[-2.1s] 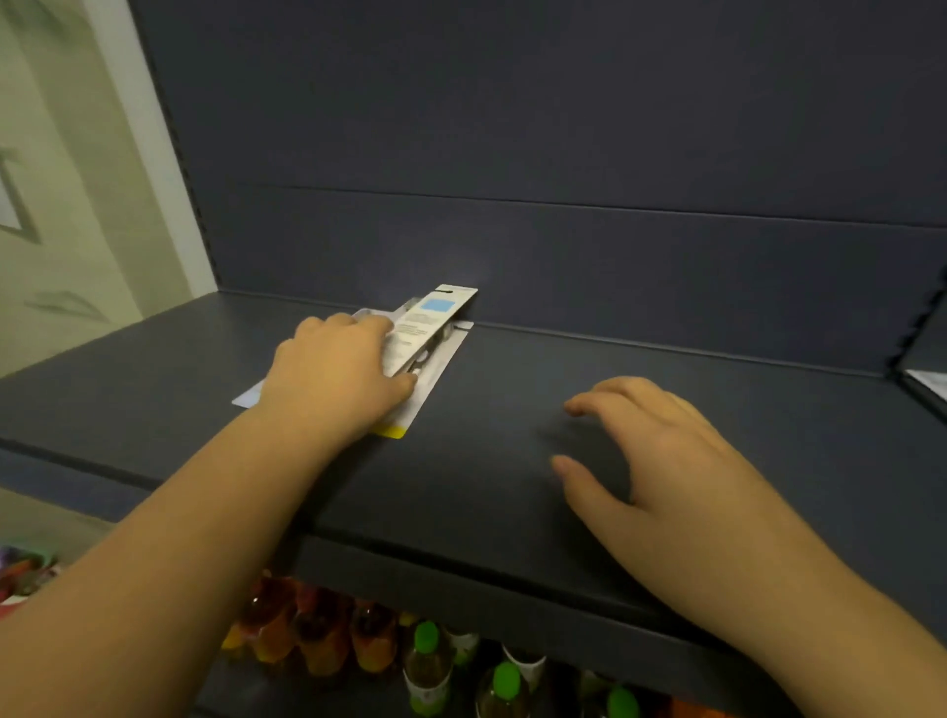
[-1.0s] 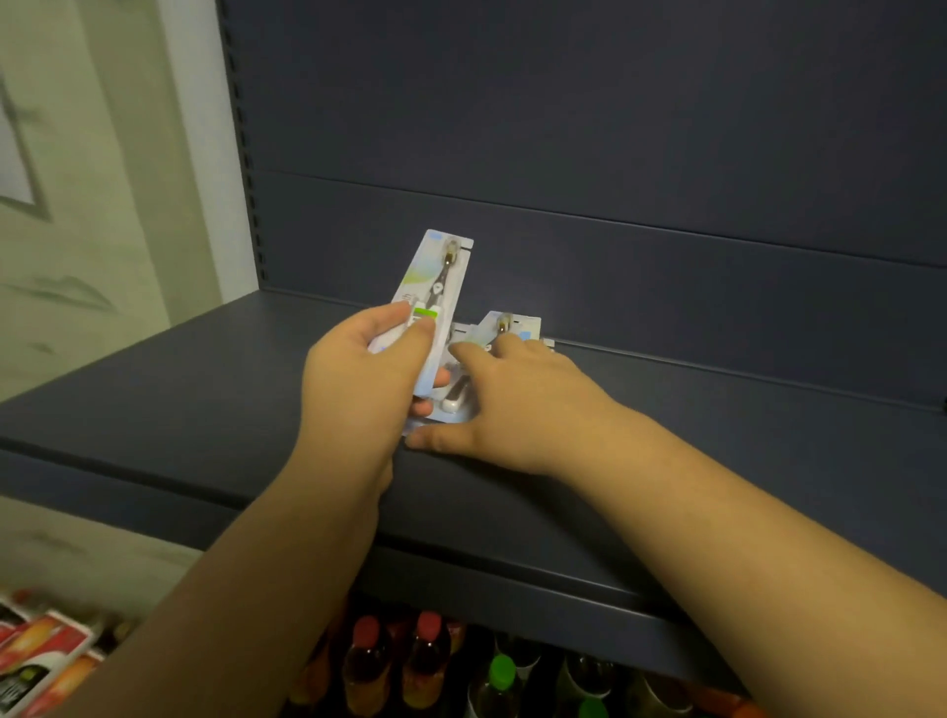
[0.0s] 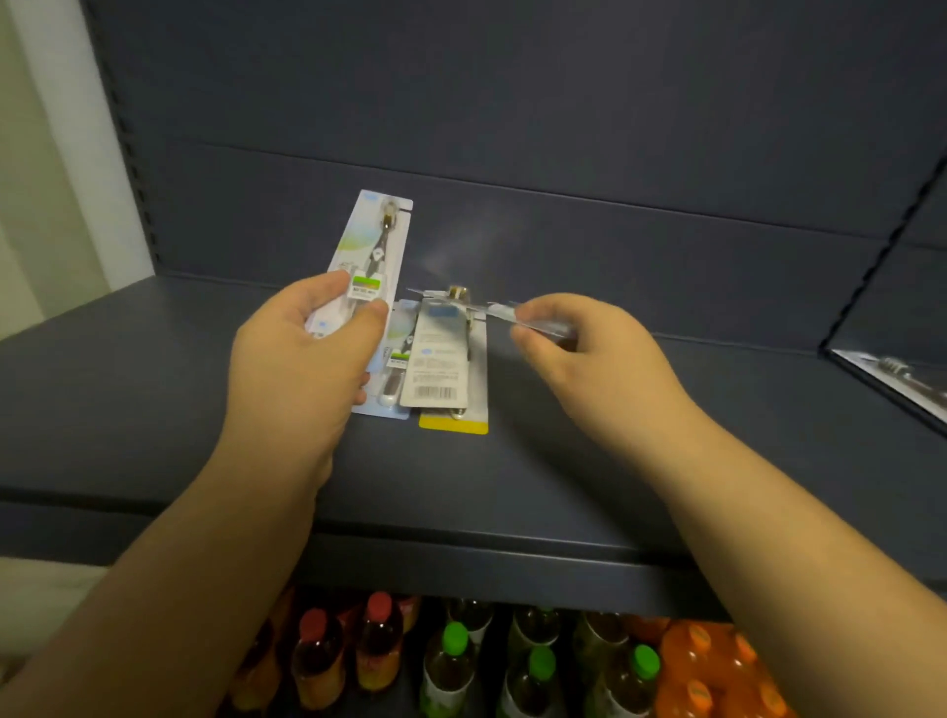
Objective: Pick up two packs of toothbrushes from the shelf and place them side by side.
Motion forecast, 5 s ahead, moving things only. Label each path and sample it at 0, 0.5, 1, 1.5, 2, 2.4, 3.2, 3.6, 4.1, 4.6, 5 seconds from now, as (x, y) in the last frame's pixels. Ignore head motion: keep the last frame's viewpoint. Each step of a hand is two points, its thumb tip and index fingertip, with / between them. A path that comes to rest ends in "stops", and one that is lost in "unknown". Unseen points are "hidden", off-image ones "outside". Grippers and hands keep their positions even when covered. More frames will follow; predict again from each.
brown toothbrush pack with green label: (360, 281) (500, 311) outside outside outside outside outside outside outside outside outside
brown toothbrush pack with green label: (503, 312) (602, 346) outside outside outside outside outside outside outside outside outside
left hand: (368, 296)/(343, 262) (577, 341)/(512, 285) outside outside outside outside outside outside outside outside outside
right hand: (519, 324)/(510, 316) (684, 368)/(677, 370) outside outside outside outside outside outside outside outside outside

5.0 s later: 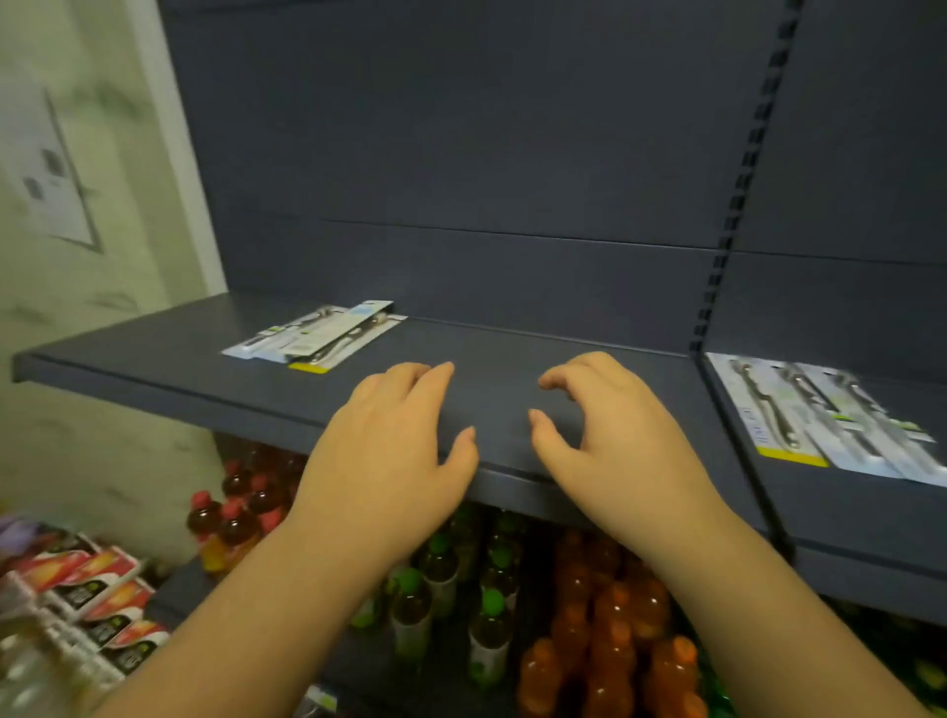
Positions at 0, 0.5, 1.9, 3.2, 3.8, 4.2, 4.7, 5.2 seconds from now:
brown toothbrush pack with green label: (275, 333) (275, 333) (276, 300) (283, 291) (421, 340) (640, 416) (892, 470) outside
green toothbrush pack: (337, 327) (337, 327) (367, 339) (430, 339) (565, 406) (787, 489) outside outside
left hand: (478, 422)/(453, 347) (203, 431)/(195, 370) (269, 309)/(255, 300) (277, 304)/(283, 281) (420, 362)/(420, 318) (658, 451)/(644, 398) outside/(910, 465) outside
right hand: (529, 407)/(533, 373) (284, 416)/(299, 380) (257, 350)/(294, 332) (343, 310)/(359, 317) (471, 376)/(508, 386) (756, 489)/(803, 500) outside outside

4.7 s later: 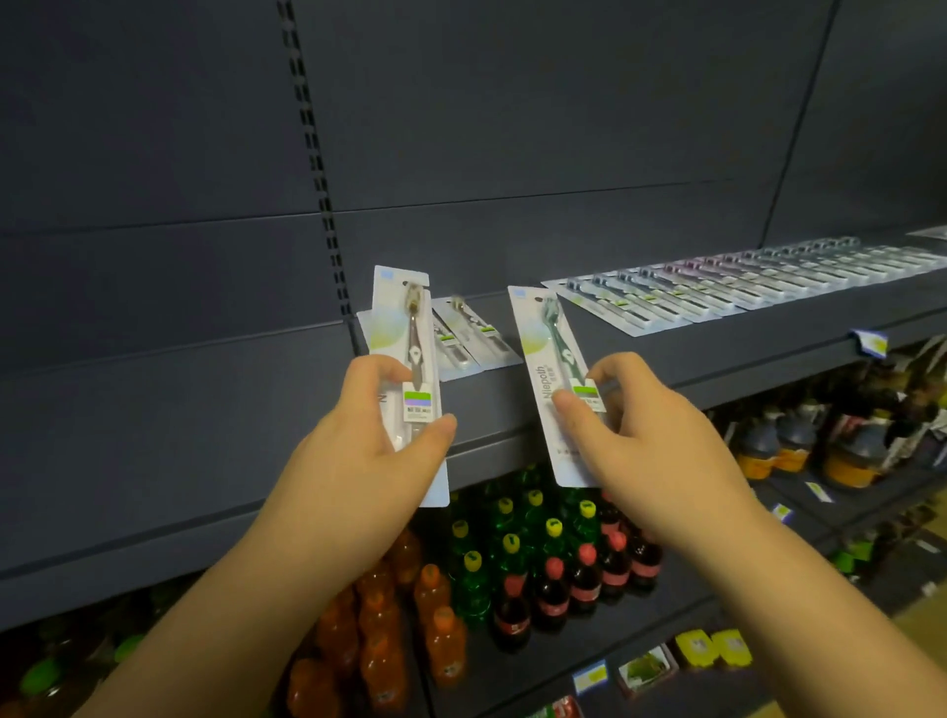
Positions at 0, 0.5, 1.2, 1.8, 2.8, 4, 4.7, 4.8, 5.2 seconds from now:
brown toothbrush pack with green label: (411, 382) (504, 318) (523, 308) (517, 320) (505, 313) hidden hidden hidden hidden
green toothbrush pack: (561, 385) (597, 320) (642, 285) (648, 282) (632, 279) outside outside outside outside
left hand: (450, 410)/(415, 374) (538, 324)/(510, 301) (559, 313)/(526, 308) (557, 315)/(516, 324) (535, 312)/(510, 335) outside outside outside outside
right hand: (561, 390)/(584, 385) (595, 324)/(615, 325) (619, 290)/(625, 289) (623, 288)/(625, 288) (627, 291)/(631, 291) outside outside outside outside

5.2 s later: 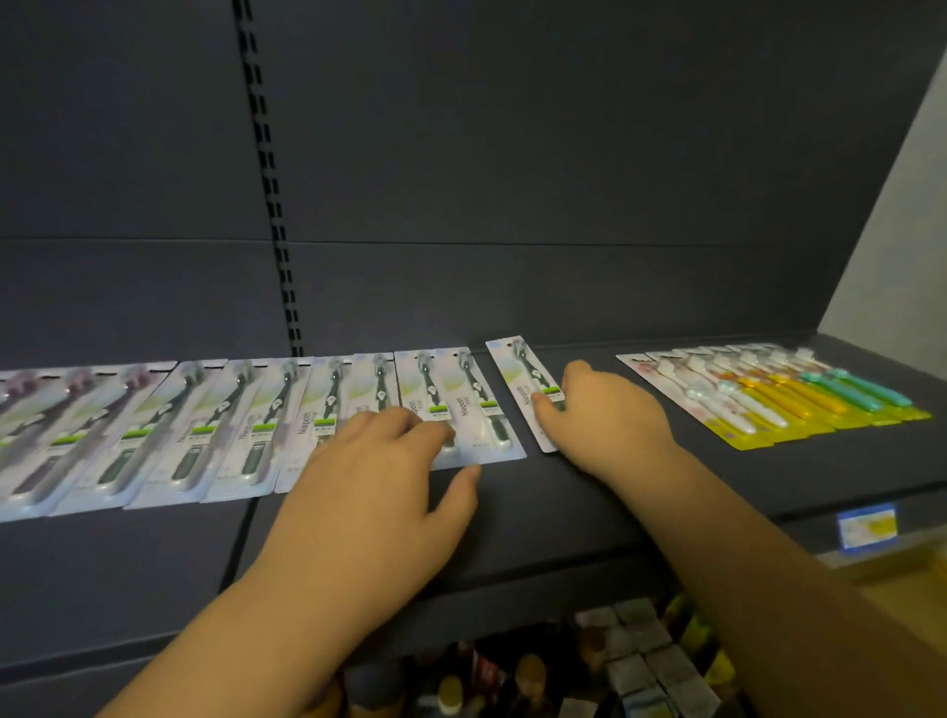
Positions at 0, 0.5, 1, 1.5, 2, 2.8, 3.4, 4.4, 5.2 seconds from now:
green toothbrush pack: (533, 391) (534, 398) (547, 399) (556, 409) hidden hidden hidden hidden hidden
left hand: (478, 465)/(456, 436) (532, 453)/(496, 441) (529, 455)/(483, 436) (323, 487)/(283, 432) unknown
right hand: (541, 386)/(574, 394) (529, 393)/(558, 400) (528, 388)/(563, 395) (388, 433)/(396, 420) outside unknown

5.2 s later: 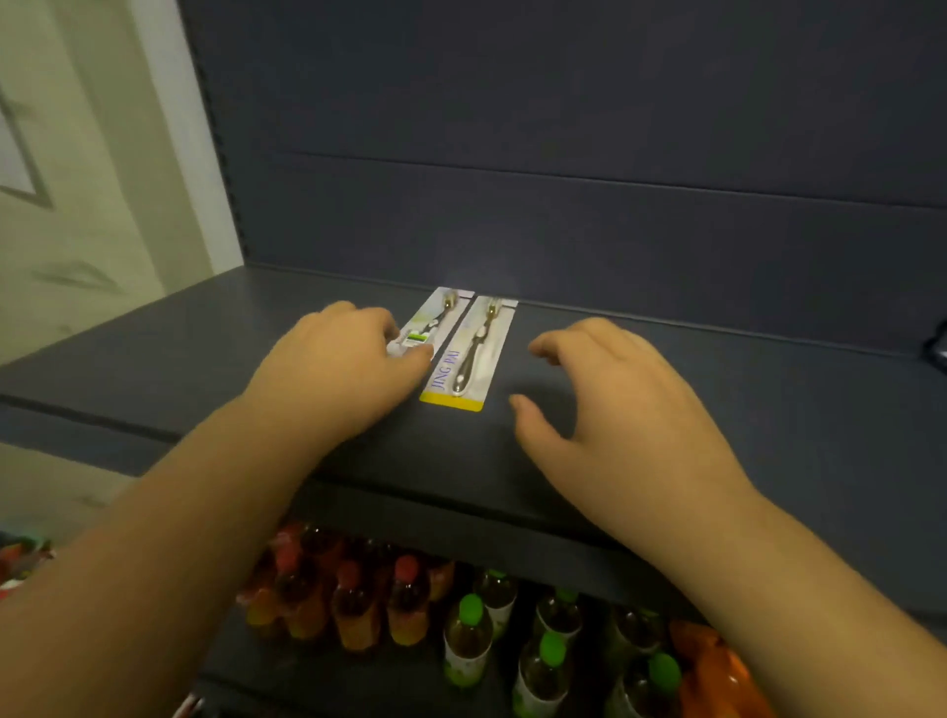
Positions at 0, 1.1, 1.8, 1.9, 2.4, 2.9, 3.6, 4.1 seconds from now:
brown toothbrush pack with green label: (420, 332) (452, 296) (491, 308) (505, 301) (704, 355) outside outside outside
yellow-edged JING PAI toothbrush pack: (472, 352) (481, 354) (536, 366) (548, 366) (832, 430) outside outside outside
left hand: (428, 345)/(399, 341) (417, 303)/(395, 309) (469, 318)/(447, 315) (489, 307)/(471, 304) (778, 380)/(741, 329) outside outside outside
right hand: (511, 394)/(522, 335) (453, 345)/(478, 354) (503, 361)/(530, 379) (520, 365)/(545, 384) (861, 463)/(893, 420) outside outside outside

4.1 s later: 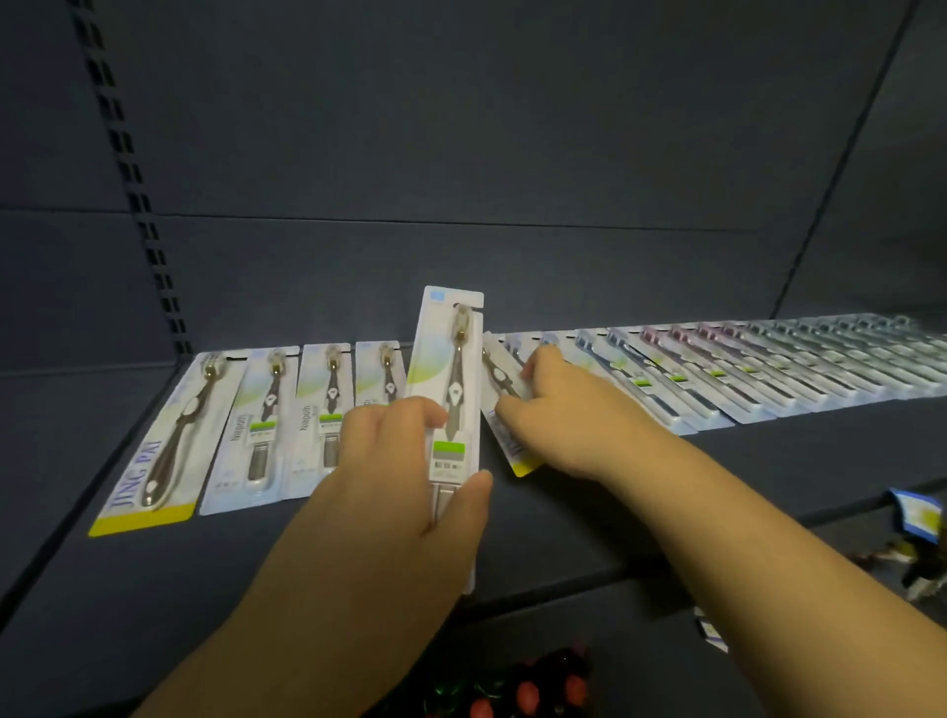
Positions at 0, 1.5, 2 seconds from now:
brown toothbrush pack with green label: (447, 432) (462, 381) (468, 387)
left hand: (491, 457)/(453, 401) (481, 391)/(473, 383) (488, 395)/(472, 369)
right hand: (501, 391)/(524, 378) (494, 399)/(503, 396) (498, 399)/(508, 393)

